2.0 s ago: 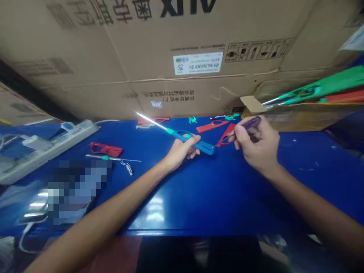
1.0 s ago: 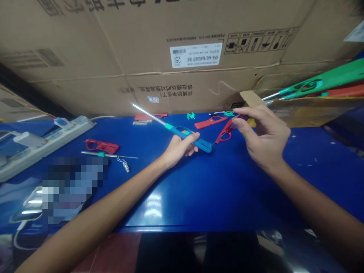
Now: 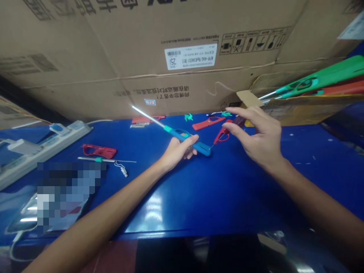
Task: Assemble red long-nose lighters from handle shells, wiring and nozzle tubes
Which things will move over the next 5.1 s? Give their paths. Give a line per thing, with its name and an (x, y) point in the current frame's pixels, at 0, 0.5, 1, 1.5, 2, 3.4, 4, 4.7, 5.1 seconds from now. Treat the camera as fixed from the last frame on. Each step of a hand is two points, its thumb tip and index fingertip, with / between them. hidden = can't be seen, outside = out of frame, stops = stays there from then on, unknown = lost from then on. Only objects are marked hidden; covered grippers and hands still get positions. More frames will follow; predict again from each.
small purple-handled screwdriver: (232, 125) (230, 122) (229, 123) (230, 124) (228, 124) (225, 134) (221, 137) stops
right hand: (226, 125)/(226, 108) (229, 124)/(225, 102) (230, 122)/(230, 104) (223, 128)/(223, 110) (225, 128)/(218, 107) (219, 135)/(224, 135) (213, 133)/(218, 132) (220, 138)/(222, 136) (220, 140)/(222, 134)

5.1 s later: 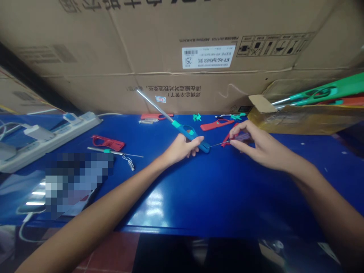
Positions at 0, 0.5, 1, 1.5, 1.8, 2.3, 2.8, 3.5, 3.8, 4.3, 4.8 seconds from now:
right hand: (230, 143)/(233, 137) (227, 138)/(236, 142) (230, 137)/(240, 144) (229, 140)/(234, 143) (231, 141)/(235, 143) (229, 143)/(232, 143) (230, 143)/(233, 143) (227, 141)/(237, 144) (227, 142)/(228, 142) (230, 143)/(229, 139) (228, 142)/(229, 142)

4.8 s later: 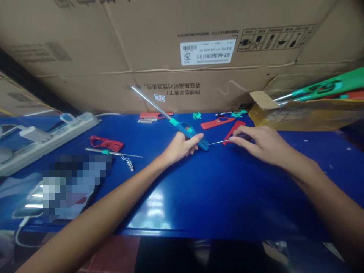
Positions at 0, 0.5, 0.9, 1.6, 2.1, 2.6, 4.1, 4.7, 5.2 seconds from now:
blue long-nose lighter: (189, 132) (190, 131) (189, 130) (189, 129) (190, 129) (187, 130) (250, 120) (255, 117) (360, 80)
small purple-handled screwdriver: (231, 140) (231, 142) (230, 143) (230, 143) (231, 144) (230, 135) (210, 144) stops
left hand: (204, 134)/(196, 147) (204, 134)/(196, 147) (204, 134)/(196, 147) (204, 133)/(196, 148) (204, 134)/(198, 149) (201, 130)/(194, 139) (217, 146)/(215, 151) (216, 146)/(214, 153) (212, 142)/(210, 147)
right hand: (229, 140)/(230, 140) (228, 143)/(231, 145) (229, 145)/(227, 143) (232, 147)/(227, 146) (225, 139)/(226, 151) (233, 127)/(239, 144) (239, 124)/(250, 139) (243, 120)/(251, 135) (343, 90)/(325, 114)

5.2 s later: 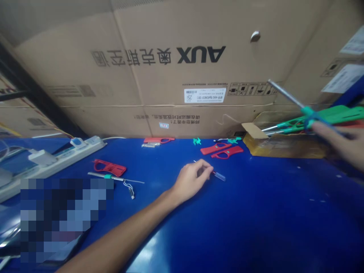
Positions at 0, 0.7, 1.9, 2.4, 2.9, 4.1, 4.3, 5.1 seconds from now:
blue long-nose lighter: (324, 124) (261, 168) hidden (343, 122) stops
red handle shell: (110, 168) (110, 168) (110, 168) (110, 168) (121, 169) (198, 155) (190, 154) (196, 156)
red handle shell: (215, 149) (215, 149) (215, 149) (215, 149) (214, 146) (236, 157) stops
red handle shell: (227, 152) (227, 152) (227, 152) (219, 157) (220, 160) (245, 157) (245, 160) (228, 187)
left hand: (213, 169)/(212, 173) (221, 188)/(219, 188) (221, 189)/(219, 189) (202, 162)/(203, 162) (120, 169)/(129, 162) (200, 164)/(197, 153) (190, 152)/(190, 149) (187, 147)/(195, 150)
right hand: (315, 129)/(309, 146) (254, 169)/(260, 167) unknown

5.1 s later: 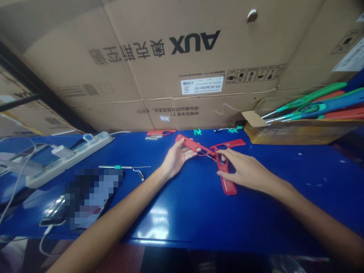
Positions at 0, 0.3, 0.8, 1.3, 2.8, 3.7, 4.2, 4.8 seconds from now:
red handle shell: (195, 146) (195, 145) (193, 144) (189, 142) (181, 148) (177, 155) stops
red handle shell: (160, 133) (160, 133) (160, 133) (160, 133) (177, 139) (184, 147) stops
red handle shell: (225, 173) (229, 146) (227, 152) (228, 164) (230, 166) (211, 173) (236, 153) (239, 151)
left hand: (185, 138)/(193, 140) (179, 135)/(192, 139) (176, 135)/(190, 137) (172, 133)/(188, 138) (185, 150)/(184, 144) (182, 162)/(180, 143) (181, 162)/(179, 143) (179, 162)/(177, 145)
right hand: (218, 171)/(216, 154) (230, 150)/(235, 151) (227, 157)/(227, 151) (227, 159)/(224, 161) (230, 174)/(226, 167) (216, 178)/(210, 168) (241, 151)/(242, 150) (236, 156)/(233, 139)

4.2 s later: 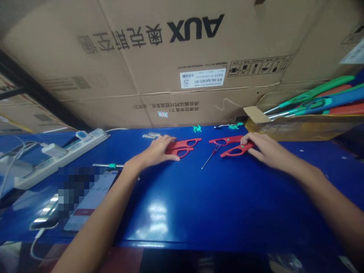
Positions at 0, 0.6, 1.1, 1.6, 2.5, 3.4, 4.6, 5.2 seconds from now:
red handle shell: (177, 152) (177, 153) (184, 154) (184, 162) (184, 164) (184, 164) (187, 147) (188, 148)
red handle shell: (184, 144) (182, 144) (191, 145) (188, 153) (194, 150) (197, 136) (189, 137) (189, 137)
red handle shell: (227, 140) (227, 142) (231, 140) (228, 142) (221, 140) (222, 141) (213, 152) (213, 153)
red handle shell: (238, 150) (240, 148) (239, 148) (240, 152) (219, 151) (194, 140) (187, 141) (187, 141)
left hand: (181, 159)/(178, 140) (178, 160)/(176, 142) (184, 160)/(183, 144) (183, 171)/(180, 152) (195, 141)/(199, 151) (180, 133)/(182, 135) (186, 153)/(189, 144) (187, 153)/(191, 138)
right hand: (243, 148)/(243, 147) (237, 153)/(234, 135) (235, 156)/(234, 139) (247, 156)/(246, 143) (225, 156)/(221, 146) (220, 155)/(217, 138) (225, 156)/(219, 150) (225, 158)/(219, 152)

